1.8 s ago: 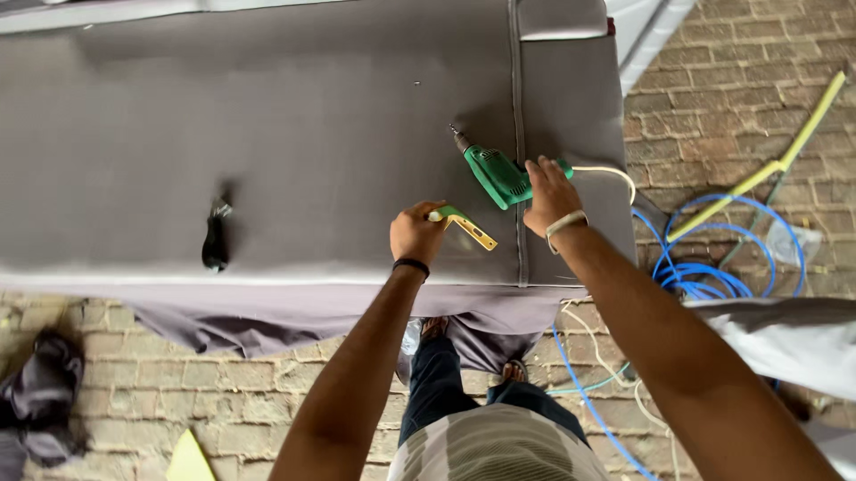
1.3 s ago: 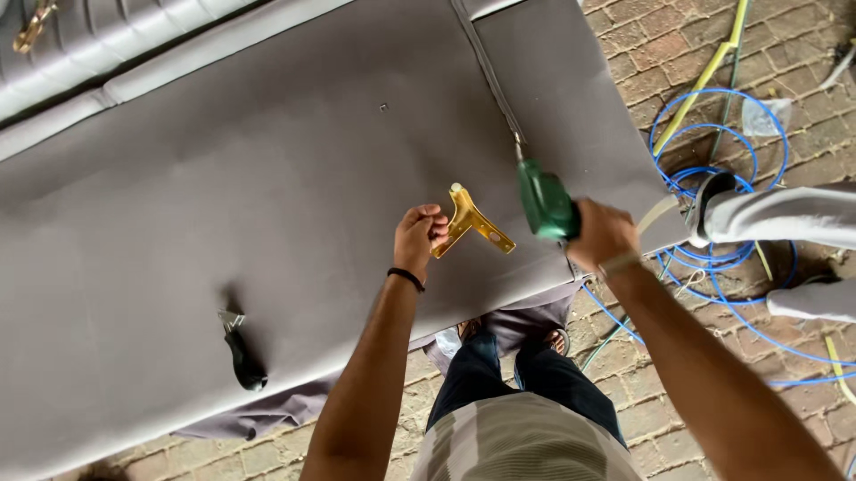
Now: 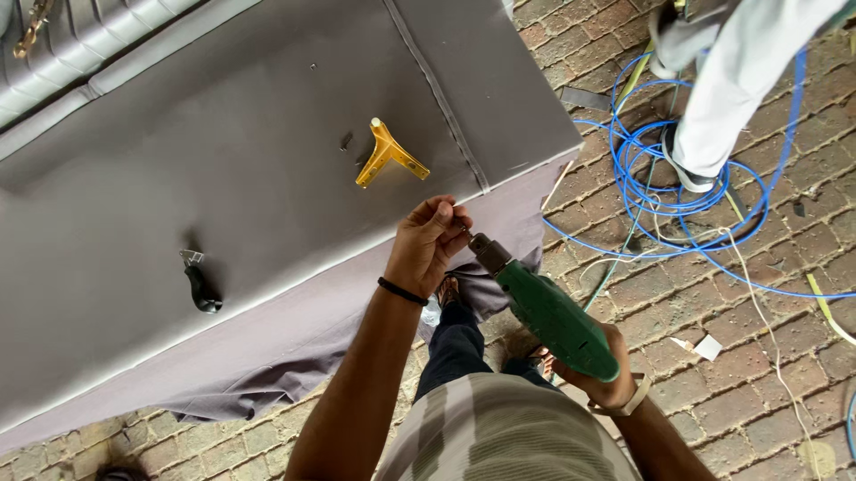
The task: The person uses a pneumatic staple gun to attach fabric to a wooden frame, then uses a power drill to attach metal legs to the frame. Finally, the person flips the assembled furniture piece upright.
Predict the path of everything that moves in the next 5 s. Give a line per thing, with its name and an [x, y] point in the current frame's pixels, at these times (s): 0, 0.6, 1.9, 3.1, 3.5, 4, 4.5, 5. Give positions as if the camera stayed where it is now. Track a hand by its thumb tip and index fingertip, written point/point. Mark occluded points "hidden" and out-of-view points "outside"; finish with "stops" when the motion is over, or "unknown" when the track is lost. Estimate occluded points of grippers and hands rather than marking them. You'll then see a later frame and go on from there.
green power drill: [551, 315] [530, 302] [633, 364] [606, 250] [607, 237] [599, 239] stops
gold metal sofa leg: [385, 150] [385, 150] [583, 165] [586, 156] stops
dark metal screw: [456, 222] [457, 199] hidden [566, 156] [568, 154] [566, 156] hidden hidden
left hand: [443, 205]/[448, 204] [449, 188]/[458, 188] [541, 169]/[554, 156] [563, 145]/[559, 144] [564, 145]/[561, 145] [563, 145]/[564, 141] [562, 146]/[563, 153] [553, 154]/[562, 142]
right hand: [555, 362]/[554, 336] [523, 351]/[528, 331] [609, 398]/[619, 371] [587, 282]/[604, 260] [591, 275]/[604, 252] [590, 261]/[595, 245] stops

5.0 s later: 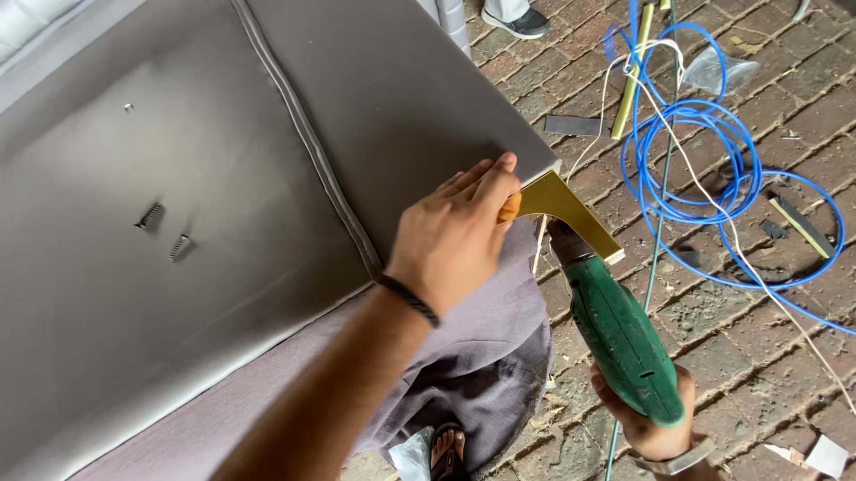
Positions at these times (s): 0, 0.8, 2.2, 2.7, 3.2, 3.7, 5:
green power drill: [618, 334] [596, 396] [598, 417] [578, 404] [554, 367] [589, 395] [540, 367]
dark metal screw: [179, 246] [179, 246] [478, 295] [474, 278] [469, 246] [479, 255] [458, 240]
left hand: [495, 207]/[507, 182] [482, 237]/[489, 202] [475, 290]/[493, 287] [478, 271]/[489, 278] [468, 245]/[489, 245] [389, 228]/[389, 213] [381, 224]/[365, 177]
right hand: [606, 370]/[608, 348] [629, 443]/[607, 416] [632, 464]/[608, 443] [588, 474]/[590, 457] [550, 434]/[555, 416] outside/[550, 438] [519, 434]/[516, 400]

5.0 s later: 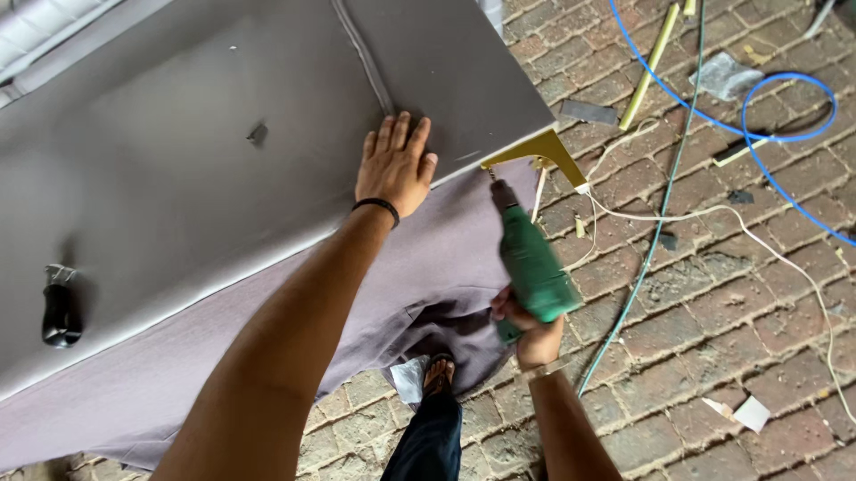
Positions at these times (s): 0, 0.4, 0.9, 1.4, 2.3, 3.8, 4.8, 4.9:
green power drill: [532, 265] [544, 276] [557, 300] [580, 324] [571, 286] [579, 261] [517, 282] [463, 260]
dark metal screw: [254, 132] [269, 126] [288, 117] [525, 199] [531, 176] [540, 163] hidden hidden
left hand: [435, 153]/[427, 118] [272, 140]/[258, 122] [289, 127]/[295, 125] [522, 197]/[532, 202] [525, 174]/[539, 177] [481, 129]/[468, 89] [372, 208]/[371, 184] [251, 233]/[236, 217]
right hand: [511, 305]/[512, 286] [522, 323]/[527, 289] [527, 353]/[519, 314] [556, 381]/[540, 334] [540, 316]/[544, 284] [557, 305]/[544, 289] [486, 355]/[491, 302] [438, 339]/[444, 281]

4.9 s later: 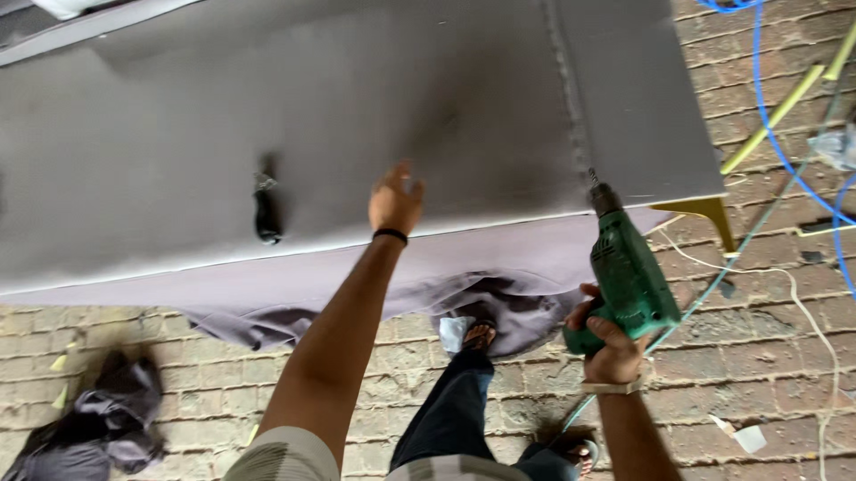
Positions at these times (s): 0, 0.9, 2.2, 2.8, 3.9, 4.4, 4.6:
green power drill: [629, 274] [584, 221] [105, 240] [108, 220] outside hidden hidden
black-handled staple remover: [266, 210] [446, 118] outside outside [367, 382] outside outside
large brass-handled scissors: hidden hidden outside outside [400, 394] outside outside
left hand: [420, 189]/[408, 171] [467, 122]/[456, 120] [20, 238]/[25, 245] [13, 232]/[10, 233] [399, 390]/[399, 386] outside outside
right hand: [594, 323]/[602, 282] [559, 290]/[574, 252] [174, 281]/[175, 259] [162, 268]/[175, 245] outside outside unknown

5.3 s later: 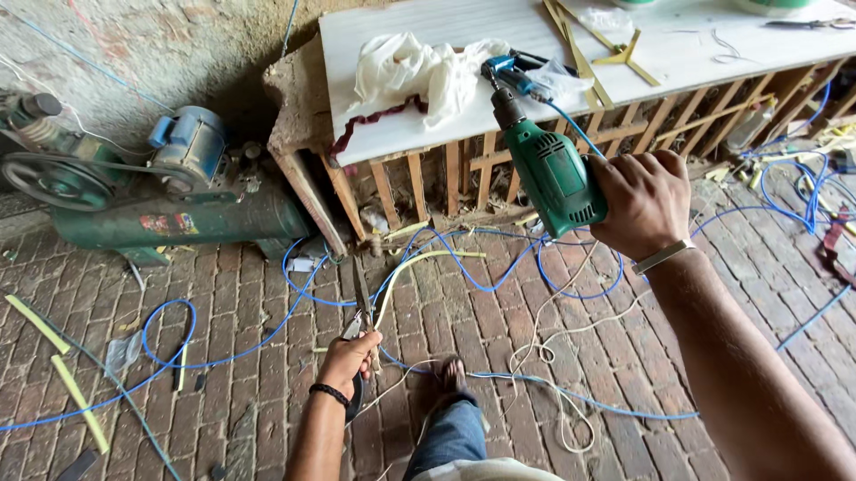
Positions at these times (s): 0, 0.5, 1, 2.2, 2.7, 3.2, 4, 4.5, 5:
green power drill: [551, 176] [512, 66] [495, 84] [505, 68] [510, 58] hidden hidden hidden hidden
black-handled staple remover: [350, 334] [402, 150] [459, 105] [492, 82] [492, 82] hidden hidden hidden hidden
large brass-handled scissors: [364, 307] [410, 124] [464, 81] [471, 68] hidden hidden hidden hidden hidden
left hand: [378, 335]/[373, 346] [422, 169]/[417, 174] [471, 125]/[462, 136] [485, 105]/[476, 101] [449, 236]/[443, 237] [502, 413]/[491, 416] outside outside outside
right hand: [596, 209]/[587, 164] [531, 101]/[532, 78] [499, 123]/[510, 107] [514, 107]/[522, 84] [454, 111]/[450, 89] [423, 323]/[403, 315] outside outside outside

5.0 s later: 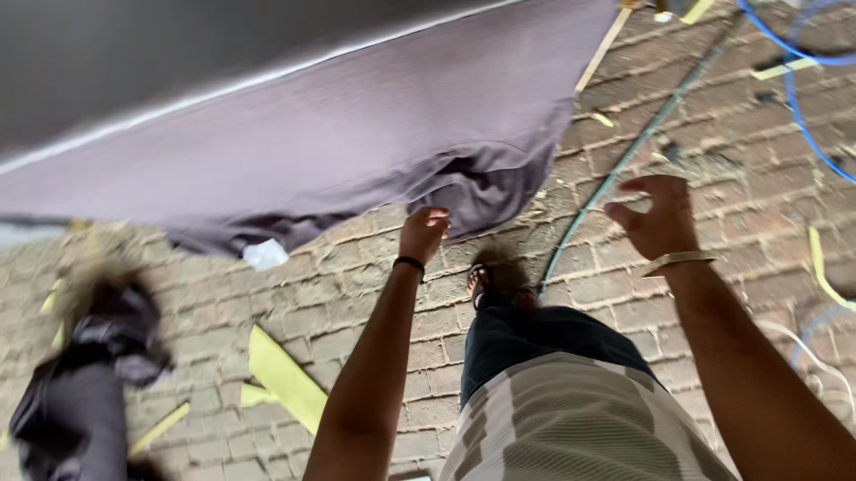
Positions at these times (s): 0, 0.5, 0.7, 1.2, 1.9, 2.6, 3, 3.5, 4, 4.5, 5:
grey upholstered sofa: [267, 94] [267, 94] [267, 94] [267, 94] [267, 94] [267, 94] [267, 94] [267, 94] outside outside outside
left hand: [448, 226]/[448, 216] [475, 232]/[475, 222] [499, 242]/[504, 232] [581, 251]/[581, 240] [648, 256]/[647, 246] [743, 185]/[727, 173] [641, 97]/[624, 92] outside outside/[581, 27] [584, 2]/[598, 30] [586, 51]/[601, 76]
right hand: [610, 214]/[625, 194] [636, 236]/[655, 219] [668, 240]/[685, 228] [778, 277]/[788, 265] [844, 286]/outside outside [749, 22]/[740, 1] outside outside outside outside

